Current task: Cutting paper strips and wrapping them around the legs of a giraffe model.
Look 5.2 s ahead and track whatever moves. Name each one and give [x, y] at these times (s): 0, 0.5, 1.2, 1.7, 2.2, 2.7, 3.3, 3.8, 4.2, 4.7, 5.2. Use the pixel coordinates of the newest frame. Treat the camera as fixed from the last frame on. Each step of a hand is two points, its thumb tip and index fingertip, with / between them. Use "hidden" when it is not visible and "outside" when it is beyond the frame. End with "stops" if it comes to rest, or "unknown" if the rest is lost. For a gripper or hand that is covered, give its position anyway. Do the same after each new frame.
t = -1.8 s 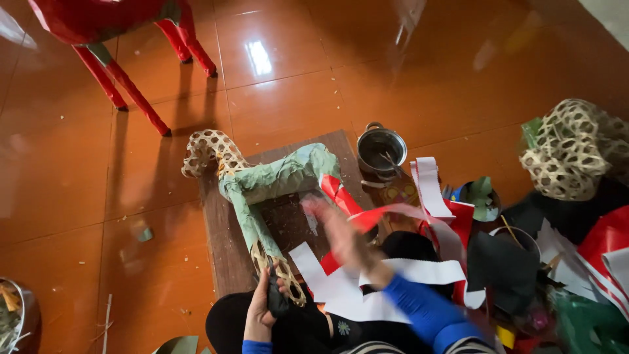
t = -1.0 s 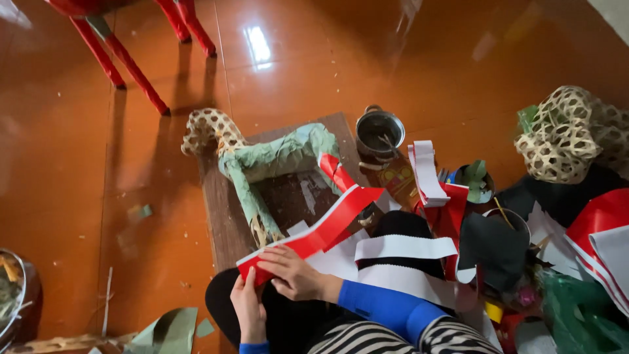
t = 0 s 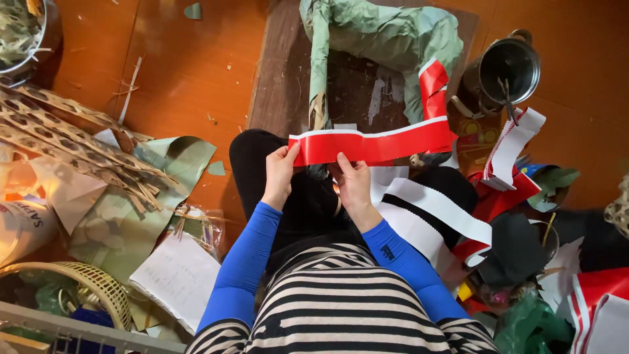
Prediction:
woven giraffe model covered in green paper: [374, 31] [374, 31] [376, 35] [376, 31] [371, 43] [359, 43] [360, 41] [352, 43] [357, 47] [358, 50] [361, 54]
red paper strip with white backing: [371, 146] [377, 144] [390, 138] [376, 123] [300, 70] [347, 118] [333, 133] [298, 141] [280, 55] [331, 130] [336, 124]
folded black paper piece: [316, 171] [317, 173] [318, 176] hidden hidden hidden hidden hidden [305, 182] [309, 184] [310, 190]
left hand: [296, 142]/[298, 149] [323, 150]/[309, 136] [322, 145]/[321, 135] [324, 157]/[299, 133] [346, 110]/[340, 94] [324, 147]/[310, 139] [317, 150]/[303, 137] [315, 148]/[275, 114] [320, 79]/[332, 59] [327, 138]/[309, 117] [322, 147]/[309, 132]
right hand: [338, 150]/[342, 151] [339, 152]/[340, 152] [325, 126]/[327, 125] [312, 135]/[312, 129] [305, 151]/[316, 127] [338, 131]/[339, 134] [330, 140]/[322, 135] [301, 114]/[297, 112] [298, 135]/[318, 114] [323, 124]/[321, 131] [313, 126]/[311, 125]

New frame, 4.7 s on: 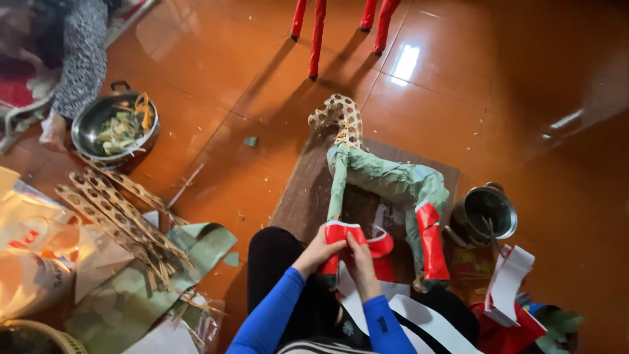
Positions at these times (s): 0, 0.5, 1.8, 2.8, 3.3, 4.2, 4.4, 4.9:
red paper strip with white backing: [352, 236] [358, 232] [357, 223] [351, 232] [350, 229] [323, 219] [319, 180] [346, 218]
left hand: [349, 240]/[336, 221] [344, 248]/[333, 234] [345, 239]/[332, 226] [341, 236]/[329, 227] [336, 236]/[326, 225] [317, 208]/[293, 180] [346, 199]/[337, 180] [346, 224]/[333, 206]
right hand: [347, 229]/[344, 235] [339, 228]/[337, 228] [340, 253]/[343, 250] [342, 252]/[339, 253] [358, 256]/[366, 263] [332, 212]/[336, 208] [327, 236]/[331, 219] [349, 220]/[347, 229]

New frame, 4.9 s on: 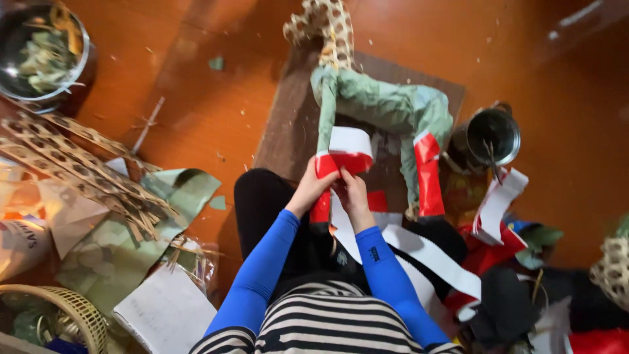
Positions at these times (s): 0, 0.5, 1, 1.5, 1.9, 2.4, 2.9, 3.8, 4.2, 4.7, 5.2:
woven giraffe model covered in green paper: [374, 102] [375, 95] [381, 94] [390, 92] [388, 96] [396, 98] [378, 106] [371, 95] [365, 95] [359, 89] [360, 92]
red paper strip with white backing: [339, 162] [321, 192] [325, 189] [326, 187] [328, 197] [329, 185] [315, 194] [316, 174] [312, 175] stops
thin dark glue brush: [492, 159] [492, 159] [492, 159] [492, 159] [492, 159] [492, 159] [477, 151] [334, 138] [333, 144] [489, 129] [485, 150]
folded black paper piece: [319, 228] [320, 227] [322, 227] [322, 225] [324, 230] [323, 234] [307, 236] [313, 220] [310, 221] stops
left hand: [340, 171]/[323, 151] [343, 175]/[320, 150] [321, 122]/[309, 97] [346, 151]/[325, 132] [347, 161]/[331, 132] [318, 139]/[304, 111] [315, 146]/[305, 122] [306, 116]/[309, 106] [302, 119]/[304, 109] [299, 111]/[305, 104] [302, 116]/[309, 109]
right hand: [342, 165]/[340, 173] [313, 148]/[318, 141] [316, 160]/[335, 134] [341, 147]/[336, 152] [315, 133]/[324, 132] [348, 133]/[356, 113] [481, 157]/[479, 156] [353, 165]/[347, 153] [348, 165]/[340, 152] [489, 155]/[488, 151] [312, 128]/[322, 132]

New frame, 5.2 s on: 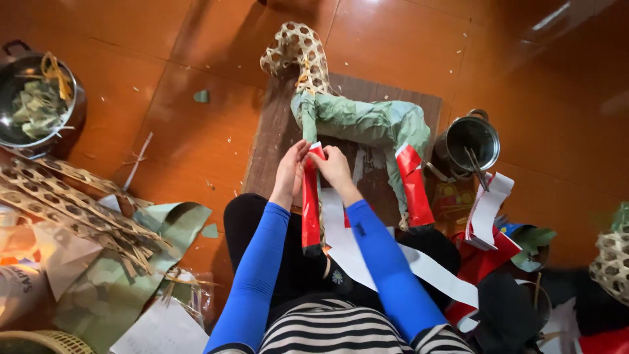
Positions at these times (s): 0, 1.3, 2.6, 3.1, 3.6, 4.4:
woven giraffe model covered in green paper: [352, 120] [380, 108] [280, 117] [291, 119] [318, 110] [318, 110]
red paper strip with white backing: [311, 199] [327, 179] [331, 201] [340, 203] [366, 186] [366, 186]
square black paper sheet: [508, 310] [508, 310] [481, 301] [508, 306] [389, 217] [335, 223]
folded black paper piece: [312, 251] [315, 234] [298, 232] [304, 235] hidden hidden
left hand: [298, 146]/[305, 138] [296, 177]/[292, 174] [255, 176]/[270, 176] [280, 196]/[279, 190] [355, 250]/[344, 222] [319, 221]/[319, 216]
right hand: [309, 156]/[319, 158] [313, 196]/[319, 180] [494, 312]/[513, 328] [529, 335]/[521, 337] [366, 238]/[368, 228] [360, 227]/[362, 222]

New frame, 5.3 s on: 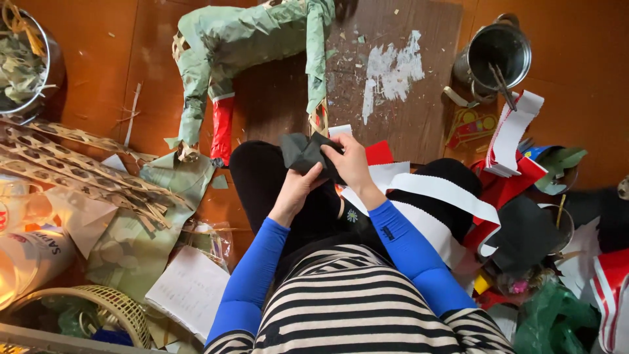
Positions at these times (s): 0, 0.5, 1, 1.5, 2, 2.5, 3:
square black paper sheet: [311, 154] [311, 149] [320, 155] [325, 160] [328, 162] [321, 162] [321, 162]
left hand: [320, 165]/[308, 155] [320, 143]/[293, 128] [332, 132]/[294, 112] [334, 140]/[306, 114] [338, 145]/[321, 126] [328, 132]/[318, 122] [331, 132]/[323, 120]
right hand: [319, 147]/[324, 144] [320, 141]/[327, 134] [317, 144]/[321, 138] [345, 135]/[342, 130] [332, 150]/[335, 150] [328, 150]/[328, 143] [325, 138]/[322, 132]

